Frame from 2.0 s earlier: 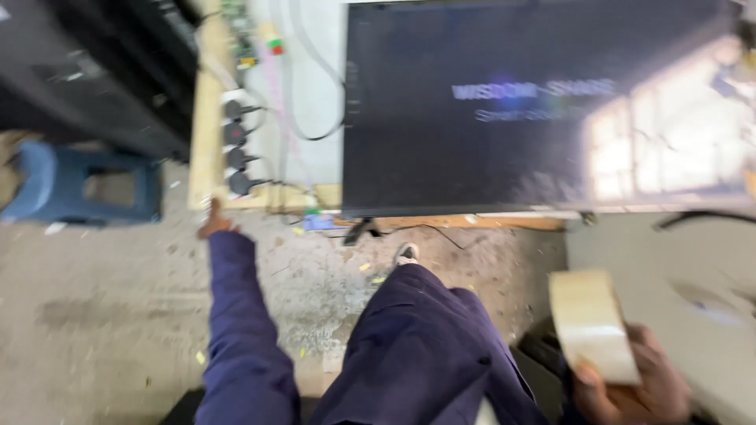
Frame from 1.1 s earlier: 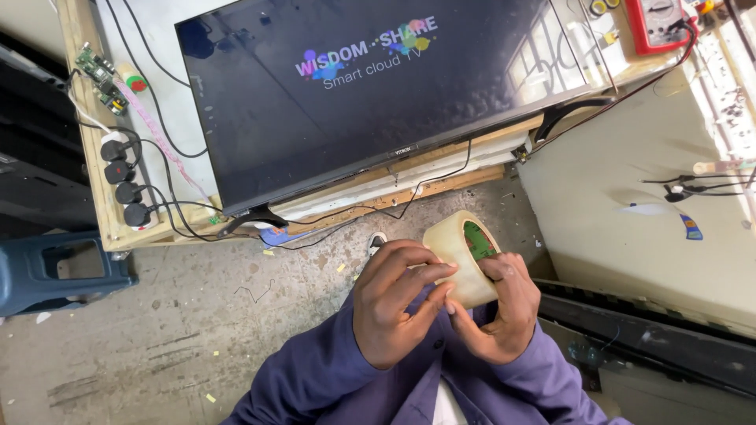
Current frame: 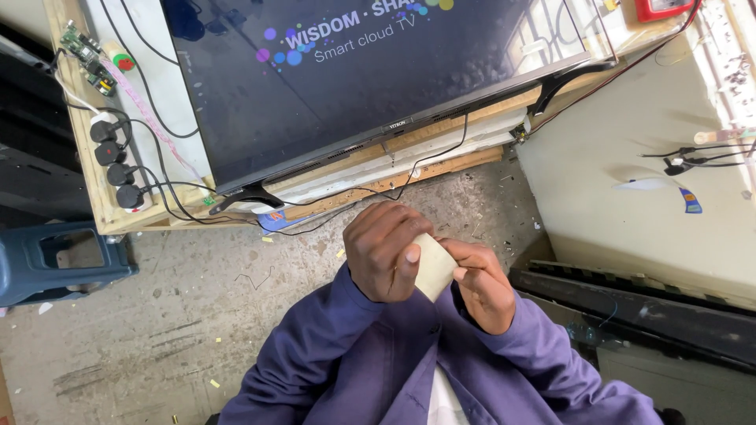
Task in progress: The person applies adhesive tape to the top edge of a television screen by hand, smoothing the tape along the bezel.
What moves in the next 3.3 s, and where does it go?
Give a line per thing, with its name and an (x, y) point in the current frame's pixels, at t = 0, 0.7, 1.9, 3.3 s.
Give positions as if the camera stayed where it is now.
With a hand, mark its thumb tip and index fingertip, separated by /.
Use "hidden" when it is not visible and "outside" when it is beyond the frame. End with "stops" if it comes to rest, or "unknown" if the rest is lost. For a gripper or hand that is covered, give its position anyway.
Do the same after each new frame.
roll of clear tape with green core: (432, 266) (420, 253) (421, 254) (457, 225)
left hand: (412, 251)/(433, 235) (380, 211)/(425, 218) (375, 217)/(425, 219) (436, 239)/(432, 242)
right hand: (456, 278)/(434, 274) (453, 276)/(421, 257) (460, 275)/(441, 246) (435, 260)/(444, 238)

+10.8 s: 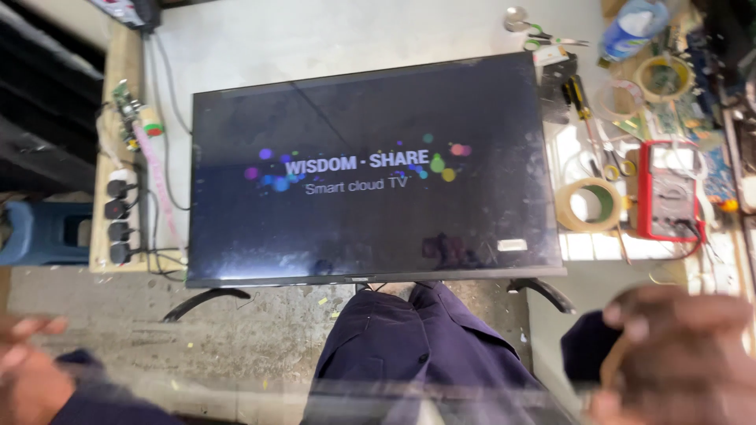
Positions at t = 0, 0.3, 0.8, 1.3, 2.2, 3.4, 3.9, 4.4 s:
strip of clear tape: (331, 390) (384, 211) (357, 113) (341, 70) (354, 60) (372, 75) (370, 73) (358, 64)
left hand: (17, 351)/(38, 331) (135, 220)/(130, 220) (175, 116)/(186, 121) (210, 52)/(214, 58) (261, 55)/(256, 57) (268, 63)/(266, 65) (268, 64)/(267, 64) (271, 58)/(270, 60)
right hand: (595, 390)/(630, 388) (598, 190)/(585, 191) (525, 95)/(531, 99) (482, 71)/(489, 71) (458, 55)/(467, 57) (482, 78)/(491, 84) (473, 76)/(479, 84) (460, 67)/(467, 65)

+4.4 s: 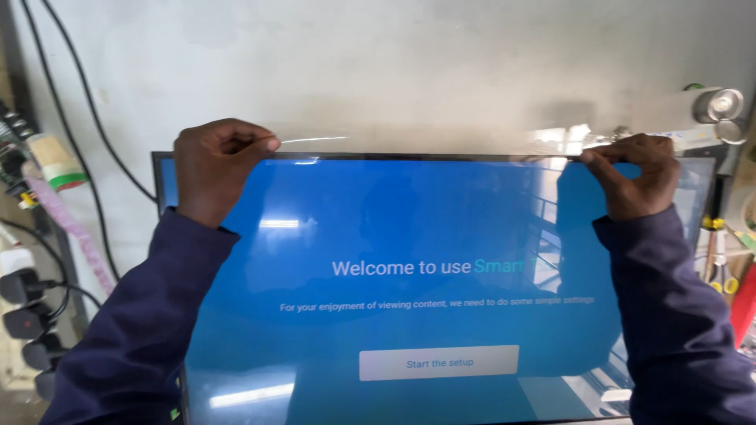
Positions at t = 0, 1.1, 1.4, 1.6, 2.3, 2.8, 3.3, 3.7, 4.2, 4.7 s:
right hand: (581, 152)/(592, 152) (573, 154)/(583, 150) (577, 148)/(586, 151) (574, 152)/(572, 162) (573, 155)/(584, 151) (573, 154)/(583, 149) (573, 153)/(583, 149) (572, 154)/(584, 148) (604, 150)/(601, 146) (585, 169)/(586, 168)

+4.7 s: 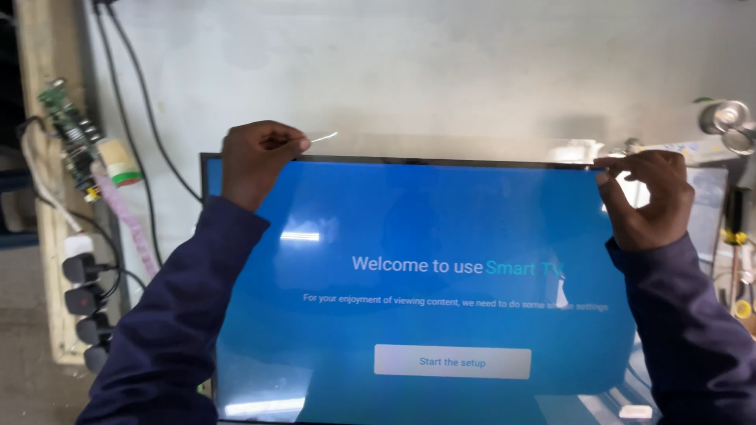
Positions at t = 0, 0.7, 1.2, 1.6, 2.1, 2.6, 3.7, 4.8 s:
left hand: (309, 140)/(305, 139) (303, 143)/(305, 137) (304, 144)/(306, 136) (305, 144)/(305, 135) (309, 141)/(310, 134) (308, 144)/(306, 135) (318, 138)/(317, 127) (312, 140)/(316, 129)
right hand: (596, 171)/(598, 172) (377, 193)/(360, 163) (408, 194)/(394, 164) (462, 191)/(447, 164) (515, 199)/(500, 170) (583, 195)/(568, 165) (594, 160)/(593, 158) (609, 158)/(604, 168)

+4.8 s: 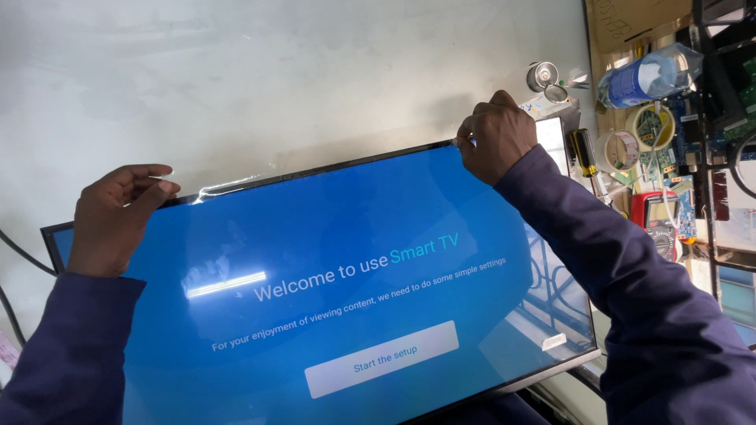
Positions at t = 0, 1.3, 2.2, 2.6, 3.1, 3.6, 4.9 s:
strip of clear tape: (325, 165) (324, 165) (297, 171) (297, 173) (272, 179) (256, 186) (290, 174)
left hand: (168, 184)/(171, 172) (160, 185)/(164, 173) (97, 211)/(96, 195) (52, 308)/(26, 276) (109, 229)/(97, 205) (90, 207)/(109, 205) (164, 195)/(165, 189)
right hand: (467, 133)/(466, 143) (473, 157)/(458, 145) (406, 167)/(399, 164) (336, 179)/(329, 175) (270, 191)/(264, 189) (214, 201)/(209, 200) (267, 179)/(268, 162)

